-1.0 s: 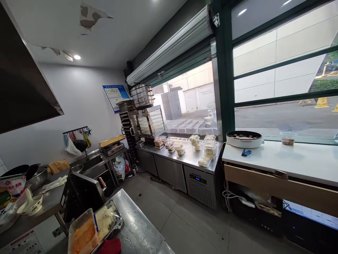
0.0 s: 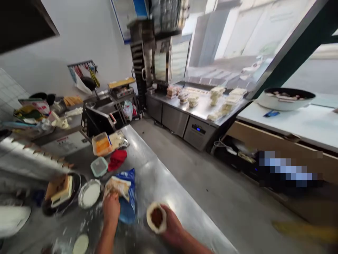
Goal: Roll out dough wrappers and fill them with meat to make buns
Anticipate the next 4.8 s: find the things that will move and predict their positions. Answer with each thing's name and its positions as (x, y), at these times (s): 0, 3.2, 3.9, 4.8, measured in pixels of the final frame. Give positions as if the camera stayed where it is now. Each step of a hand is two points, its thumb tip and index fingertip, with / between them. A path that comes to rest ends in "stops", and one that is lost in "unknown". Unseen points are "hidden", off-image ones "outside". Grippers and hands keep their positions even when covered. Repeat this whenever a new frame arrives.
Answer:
dough wrapper with meat filling: (156, 217) (154, 221) outside outside
left hand: (118, 194)/(117, 192) (120, 197)/(121, 196) outside outside
right hand: (152, 195)/(149, 202) (155, 208)/(150, 208) outside outside

